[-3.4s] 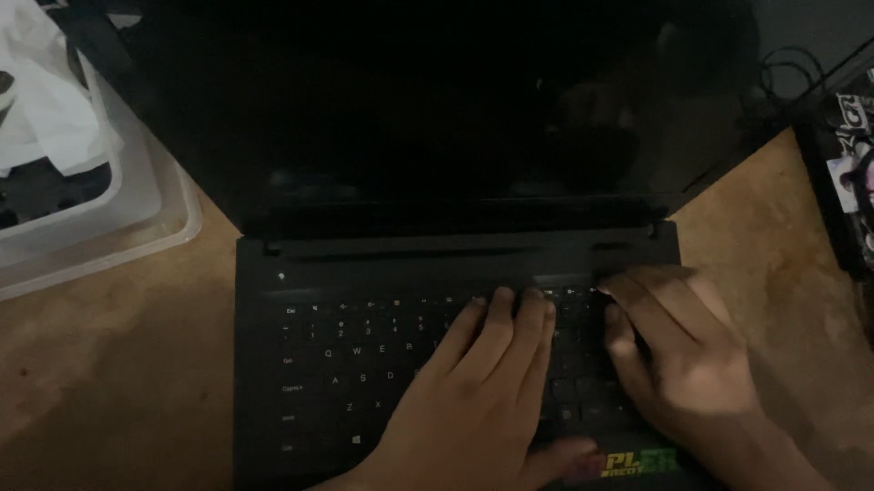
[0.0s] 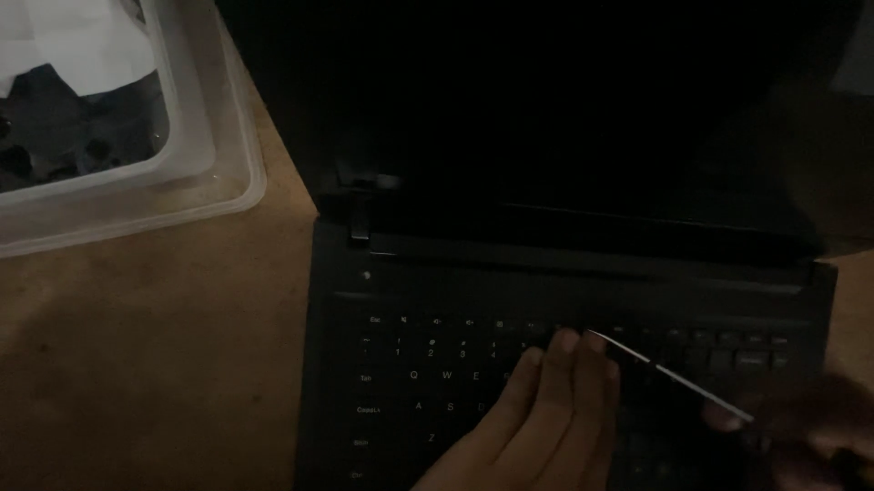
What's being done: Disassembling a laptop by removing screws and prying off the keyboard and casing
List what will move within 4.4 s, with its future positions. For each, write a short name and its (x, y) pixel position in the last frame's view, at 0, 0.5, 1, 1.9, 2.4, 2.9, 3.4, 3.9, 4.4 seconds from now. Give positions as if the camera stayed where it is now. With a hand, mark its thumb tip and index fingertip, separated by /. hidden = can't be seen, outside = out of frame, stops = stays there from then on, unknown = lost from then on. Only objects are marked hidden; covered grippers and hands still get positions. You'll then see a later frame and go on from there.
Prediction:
yellow and black screwdriver: hidden hidden (661, 431) outside (851, 266) outside stops
left hand: (610, 412)/(616, 364) (599, 419)/(613, 361) (599, 438)/(614, 370) outside/(624, 400) outside/(615, 349) (696, 449)/(615, 318) (666, 424)/(602, 324) (596, 387)/(598, 335) (601, 365)/(605, 341)

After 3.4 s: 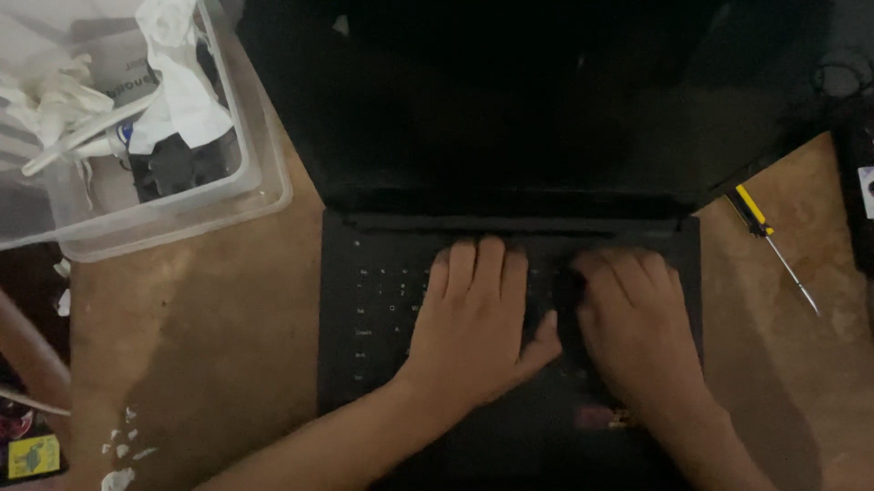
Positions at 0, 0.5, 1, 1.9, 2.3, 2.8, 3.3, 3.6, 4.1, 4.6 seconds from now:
left hand: (554, 319)/(512, 262) (516, 306)/(509, 268) (520, 293)/(513, 271) (534, 287)/(511, 275) (537, 300)/(511, 277) (541, 310)/(515, 267) (538, 328)/(517, 270) (536, 318)/(518, 263) (518, 303)/(514, 263) (525, 299)/(516, 276)
right hand: (594, 300)/(577, 268) (605, 286)/(579, 261) (602, 286)/(579, 270) (593, 271)/(578, 278) (583, 279)/(583, 281) (585, 283)/(584, 283) (588, 303)/(562, 264) (588, 293)/(563, 260) (583, 281)/(564, 267) (581, 275)/(559, 266)

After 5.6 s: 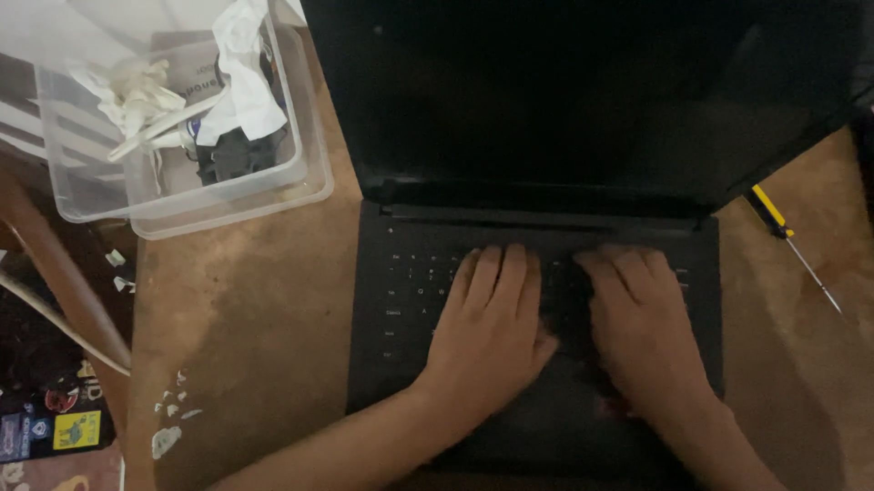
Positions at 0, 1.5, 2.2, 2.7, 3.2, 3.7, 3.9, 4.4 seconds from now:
left hand: (545, 326)/(532, 256) (531, 285)/(525, 250) (542, 304)/(530, 260) (534, 291)/(527, 261) (541, 279)/(528, 258) (547, 283)/(529, 260) stops
right hand: (601, 290)/(581, 257) (576, 248)/(566, 267) (577, 263)/(561, 266) (568, 266)/(558, 259) (563, 257)/(553, 265) (567, 250)/(559, 266) (564, 251)/(559, 265) (583, 257)/(567, 252)

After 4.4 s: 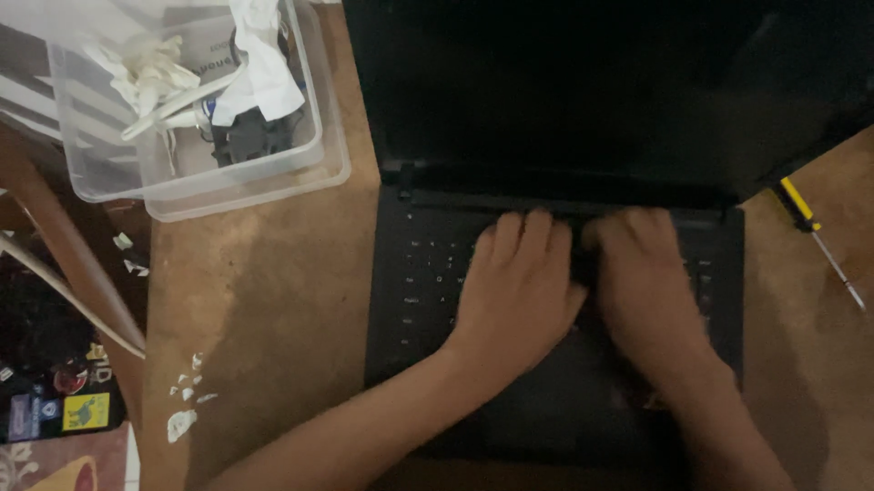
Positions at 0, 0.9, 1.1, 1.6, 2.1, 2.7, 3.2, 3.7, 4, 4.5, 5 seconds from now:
yellow and black screwdriver: (822, 240) (822, 240) (822, 240) hidden hidden hidden hidden hidden (691, 280) (694, 280) (650, 295)
left hand: (568, 277)/(554, 248) (485, 252)/(472, 228) (544, 330)/(501, 244) (524, 345)/(505, 252) (539, 336)/(526, 247) (544, 331)/(539, 254) (549, 337)/(538, 254) (550, 343)/(539, 257) stops
right hand: (604, 246)/(589, 240) (616, 293)/(626, 257) (564, 321)/(581, 258) (548, 289)/(551, 250) (567, 281)/(549, 245) (552, 282)/(550, 257) unknown

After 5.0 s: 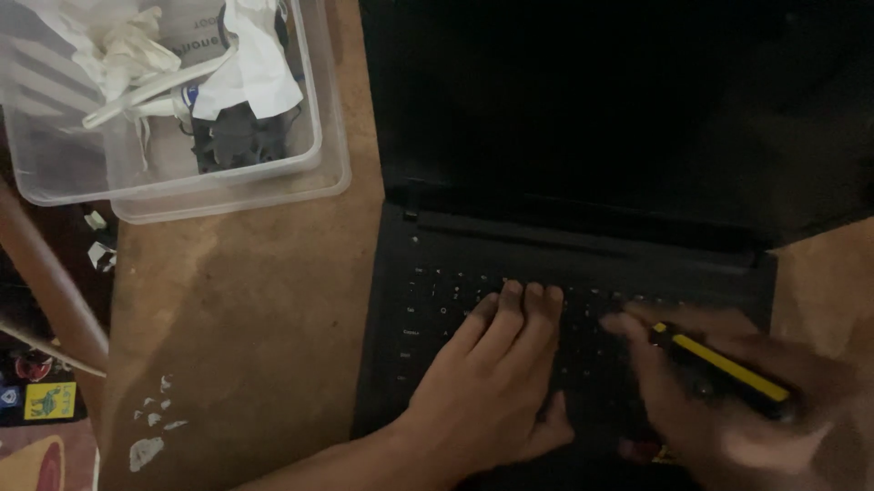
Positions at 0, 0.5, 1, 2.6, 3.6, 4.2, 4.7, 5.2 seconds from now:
yellow and black screwdriver: (676, 341) (636, 372) (656, 243) (732, 313) (630, 401) (639, 402) (660, 367) (658, 239)
left hand: (569, 397)/(558, 293) (569, 394)/(562, 293) (563, 366)/(556, 274) (610, 417)/(578, 299) (605, 421)/(566, 306) (601, 422)/(568, 306) (606, 422)/(566, 307) (592, 394)/(567, 300)
right hand: (622, 333)/(612, 315) (629, 378)/(603, 341) (613, 254)/(612, 263) (721, 292)/(690, 274) (628, 388)/(602, 338) (653, 390)/(607, 344) (645, 351)/(607, 320) (607, 256)/(609, 264)

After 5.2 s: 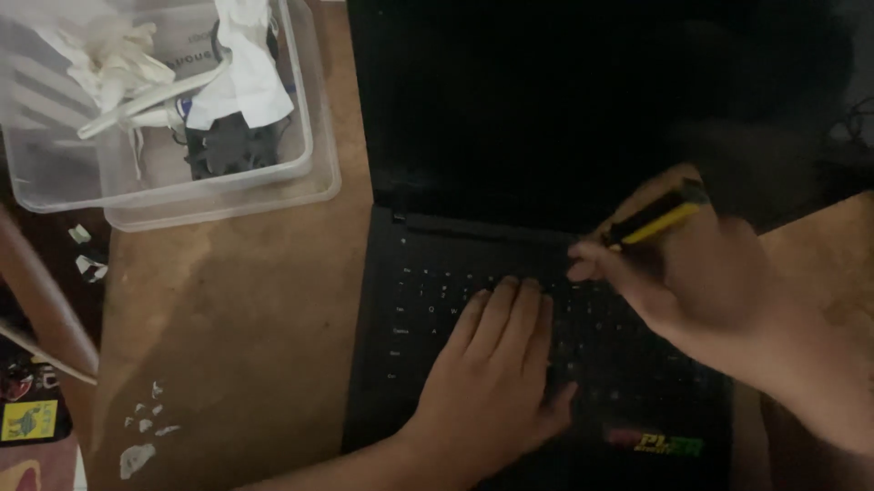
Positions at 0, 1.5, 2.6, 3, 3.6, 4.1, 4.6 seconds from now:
yellow and black screwdriver: (628, 235) (629, 197) (628, 282) (590, 294) (582, 290) (637, 304) (824, 293)
left hand: (574, 384)/(548, 296) (594, 329)/(551, 273) (607, 336)/(552, 263) (611, 338)/(553, 256) (610, 347)/(557, 273) (606, 322)/(555, 264) (610, 319)/(555, 263)
right hand: (584, 253)/(587, 261) (593, 223)/(603, 192) (624, 297)/(610, 258) (588, 306)/(578, 274) (597, 292)/(585, 267) (628, 289)/(641, 275) (755, 285)/(782, 270)

